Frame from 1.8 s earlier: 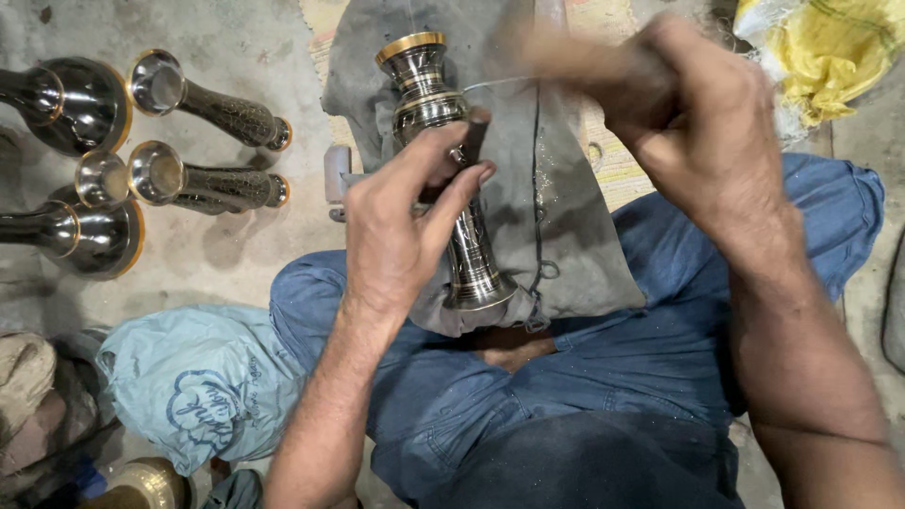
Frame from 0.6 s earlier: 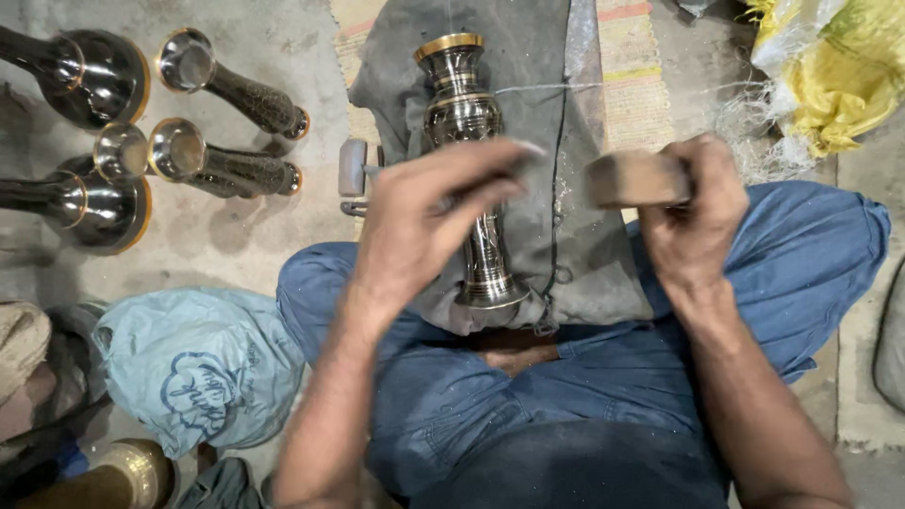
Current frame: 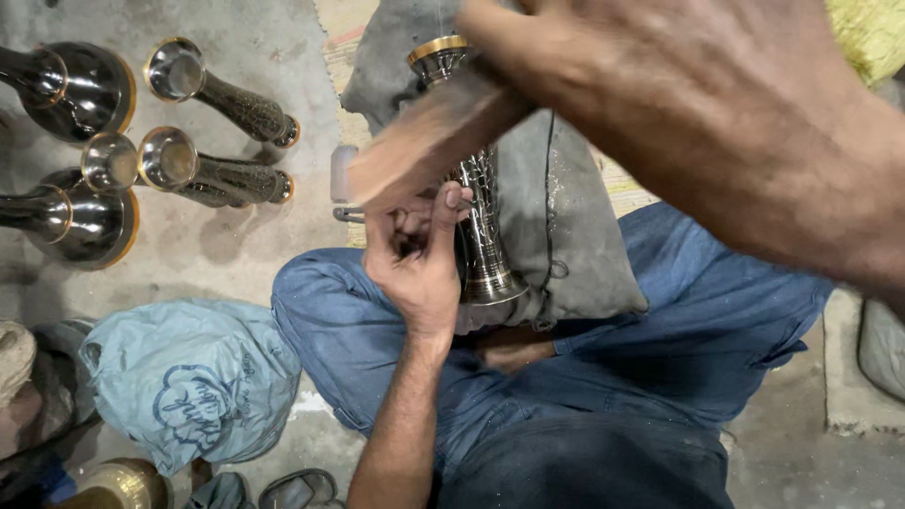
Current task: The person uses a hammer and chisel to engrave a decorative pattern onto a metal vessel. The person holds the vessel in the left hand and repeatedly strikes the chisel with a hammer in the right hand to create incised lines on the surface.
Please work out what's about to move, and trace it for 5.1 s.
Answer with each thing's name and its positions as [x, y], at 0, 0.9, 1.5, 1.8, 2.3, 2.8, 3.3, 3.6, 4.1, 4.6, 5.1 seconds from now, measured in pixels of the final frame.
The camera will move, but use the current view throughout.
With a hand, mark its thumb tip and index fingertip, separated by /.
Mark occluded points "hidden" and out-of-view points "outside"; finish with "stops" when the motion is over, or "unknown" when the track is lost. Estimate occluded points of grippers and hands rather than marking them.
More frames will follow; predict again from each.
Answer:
wooden block mallet: [452, 124] [451, 156] [501, 111] [532, 91] [610, 75] [600, 140] [679, 132] [630, 130] [481, 110] [466, 137] [441, 95]
small metal chisel: [438, 198] [447, 202] [455, 185] [466, 173] [499, 156] [519, 165] [547, 181] [459, 169] [448, 184] [440, 199] [331, 200]
engraved black vase with gold rim: [470, 177] [470, 177] [470, 177] [470, 177] [470, 177] [470, 177] [470, 177] [470, 177] [470, 177] [470, 177] [472, 198]
left hand: [448, 190]/[430, 201] [468, 206]/[440, 206] [474, 195]/[447, 171] [475, 196]/[454, 164] [506, 191]/[488, 146] [519, 195]/[514, 151] [528, 209]/[541, 168] [478, 193]/[458, 152] [473, 197]/[452, 169] [464, 202]/[436, 195] [332, 183]/[316, 179]
right hand: [578, 47]/[540, 12] [567, 67]/[567, 45] [604, 96]/[607, 46] [614, 107]/[628, 64] [614, 129]/[635, 108] [616, 149]/[642, 135] [623, 169]/[650, 160] [627, 133]/[651, 125] [572, 80]/[588, 41] [536, 96]/[540, 54] [447, 178]/[469, 52]

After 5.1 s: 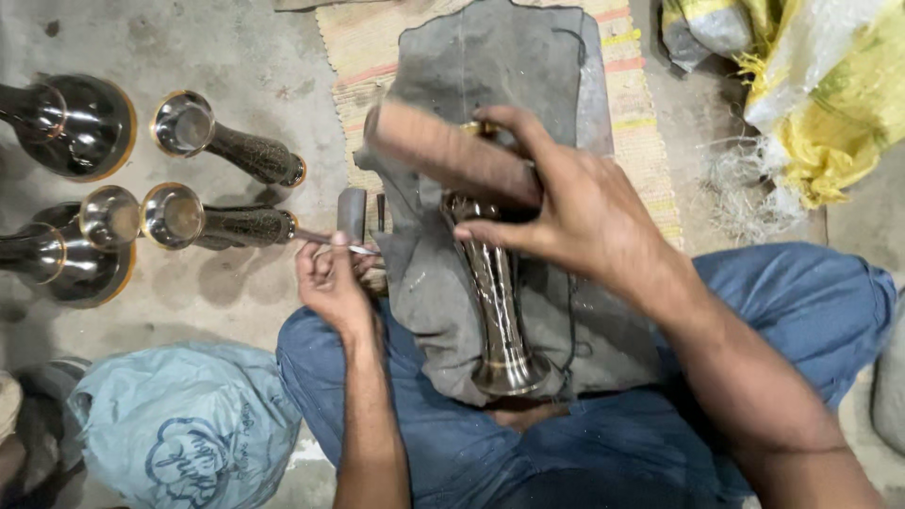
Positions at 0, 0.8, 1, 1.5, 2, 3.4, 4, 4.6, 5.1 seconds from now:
wooden block mallet: [460, 156] [457, 149] [453, 137] [512, 167] [469, 182] [654, 154] [698, 236] [693, 242] [645, 223]
small metal chisel: [337, 243] [327, 256] [414, 257] [450, 226] [445, 230] [540, 210] [566, 252] [565, 268] [529, 217]
left hand: [339, 226]/[323, 221] [352, 235]/[330, 224] [432, 251]/[400, 230] [464, 232]/[430, 215] [465, 238]/[429, 226] [533, 249]/[531, 195] [547, 278]/[571, 231] [538, 289]/[560, 255] [517, 256]/[527, 202]
right hand: [463, 239]/[489, 113] [461, 232]/[481, 109] [460, 218]/[476, 100] [584, 175]/[581, 118] [620, 130]/[619, 124] [622, 193]/[639, 178] [619, 202]/[641, 217] [630, 194]/[667, 198] [615, 196]/[641, 198]

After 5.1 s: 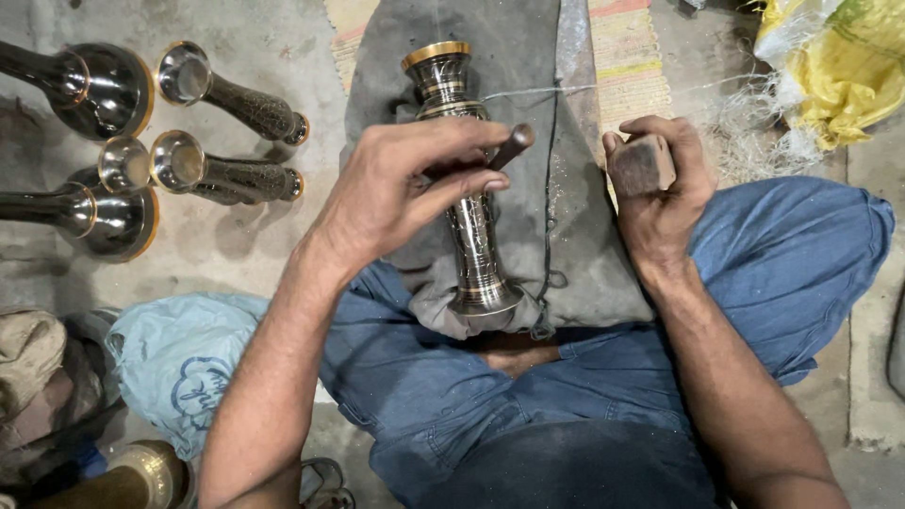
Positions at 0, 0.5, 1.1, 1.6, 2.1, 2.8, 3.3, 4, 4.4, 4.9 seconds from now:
wooden block mallet: [641, 165] [690, 167] [623, 93] [532, 50] [429, 96] [348, 136] [469, 74] [586, 56] [498, 74] [480, 42]
small metal chisel: [508, 150] [526, 183] [497, 153] [450, 149] [428, 165] [416, 194] [464, 144] [497, 136] [455, 152] [452, 152]
left hand: [497, 191]/[505, 134] [505, 208]/[530, 162] [488, 189]/[490, 135] [458, 172]/[442, 131] [445, 178]/[421, 149] [444, 187]/[413, 195] [474, 168]/[459, 130] [491, 173]/[483, 128] [465, 171]/[440, 133] [469, 175]/[439, 148]
right hand: [611, 139]/[636, 140] [625, 134]/[654, 140] [645, 112]/[669, 93] [605, 78]/[621, 30] [546, 38]/[543, 8] [509, 54]/[457, 40] [564, 78]/[559, 12] [601, 83]/[634, 48] [588, 68]/[607, 22] [580, 69]/[588, 24]

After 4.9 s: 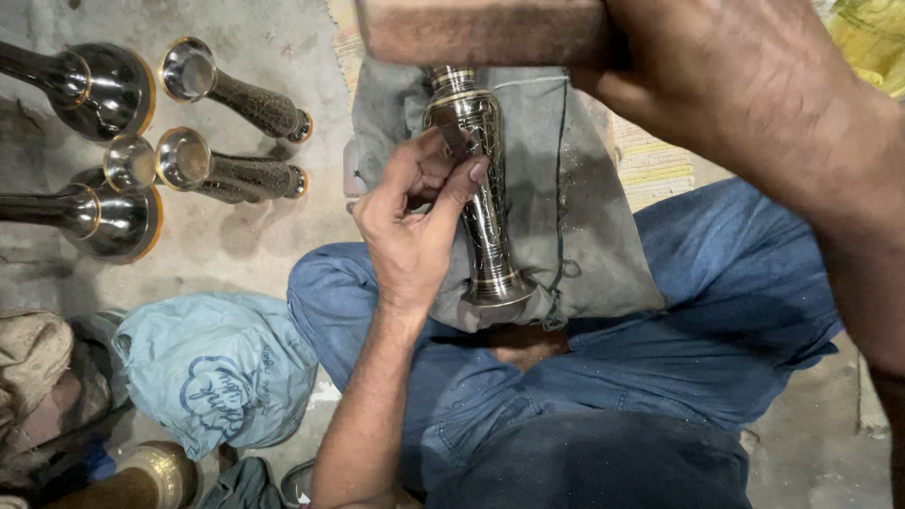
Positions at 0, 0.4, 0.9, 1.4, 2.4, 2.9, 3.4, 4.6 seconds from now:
wooden block mallet: [488, 31] [592, 29] [531, 105] [453, 159] [551, 77] [616, 55] [525, 93] [459, 70]
small metal chisel: [460, 144] [484, 143] [436, 166] [450, 160] [481, 147] [514, 145] [453, 170] [430, 220]
left hand: [476, 167]/[446, 141] [489, 178]/[473, 138] [455, 185]/[426, 159] [446, 213]/[415, 204] [482, 181]/[467, 137] [507, 182]/[500, 133] [466, 184]/[442, 157] [448, 216]/[424, 193]
right hand: [589, 57]/[598, 11] [616, 72]/[628, 11] [586, 104]/[582, 50] [555, 68]/[547, 42] [585, 69]/[600, 37] [569, 60]/[600, 50] [597, 77]/[619, 54] [469, 159]/[473, 26]

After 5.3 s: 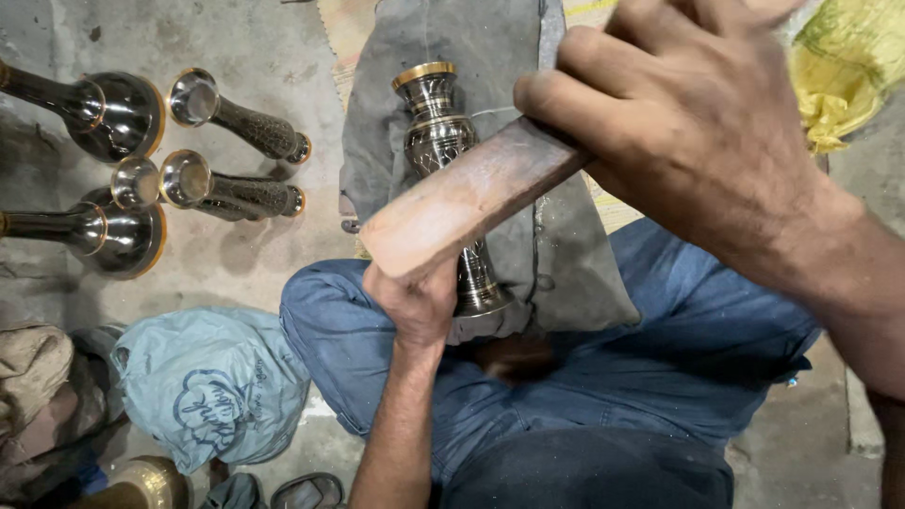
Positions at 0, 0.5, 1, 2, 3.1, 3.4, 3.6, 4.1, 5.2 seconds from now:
wooden block mallet: [478, 195] [468, 189] [471, 215] [550, 138] [455, 211] [433, 124] [414, 88] [458, 72] [466, 74]
small metal chisel: hidden hidden hidden [451, 176] [404, 240] [392, 256] [363, 269] [435, 162] [440, 152]
engraved black vase with gold rim: [450, 181] [450, 181] [450, 181] [450, 181] [450, 181] [450, 181] [458, 192] [458, 198] [452, 191]
left hand: [453, 234]/[422, 224] [450, 236]/[427, 230] [443, 233]/[417, 226] [464, 207]/[439, 168] [458, 236]/[431, 234] [406, 249]/[374, 247] [380, 259]/[350, 247] [448, 184]/[418, 148] [457, 171]/[435, 151]
right hand: [560, 123]/[558, 95] [575, 124]/[581, 105] [566, 125]/[587, 119] [613, 132]/[617, 103] [547, 151]/[544, 112] [475, 154]/[496, 87] [426, 165]/[443, 41] [468, 133]/[491, 67] [556, 49]/[561, 10]

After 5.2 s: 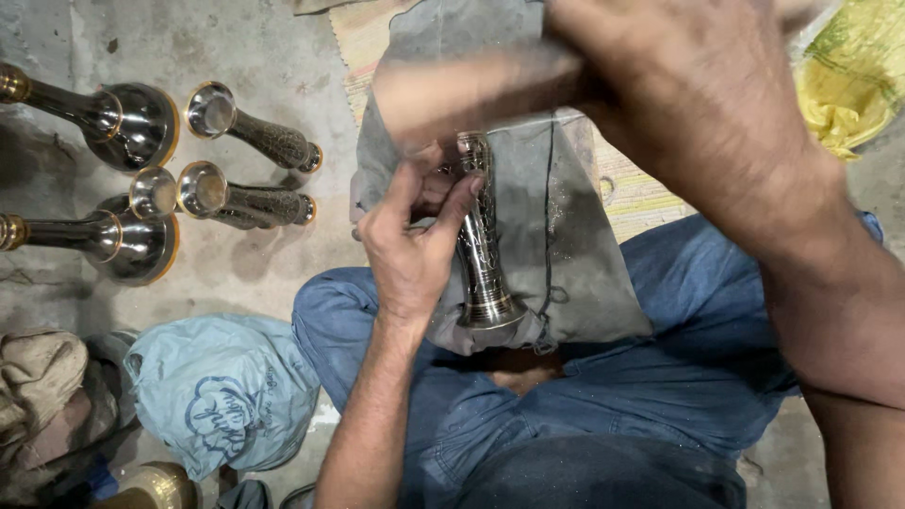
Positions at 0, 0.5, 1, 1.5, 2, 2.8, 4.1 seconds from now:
wooden block mallet: [481, 91] [570, 61] [599, 157] [627, 172] [629, 177] [683, 200] [577, 124]
small metal chisel: [452, 164] [495, 153] [519, 165] [536, 190] [500, 161] [534, 214] [483, 168]
left hand: [470, 183]/[448, 164] [497, 190]/[480, 151] [516, 200]/[516, 148] [520, 216]/[538, 175] [494, 199]/[503, 149] [512, 229]/[538, 200] [480, 196]/[478, 145]
right hand: [571, 66]/[576, 29] [593, 125]/[618, 81] [621, 159]/[644, 155] [617, 162]/[644, 160] [598, 163]/[629, 156] [618, 152]/[641, 159] [623, 131]/[657, 100]

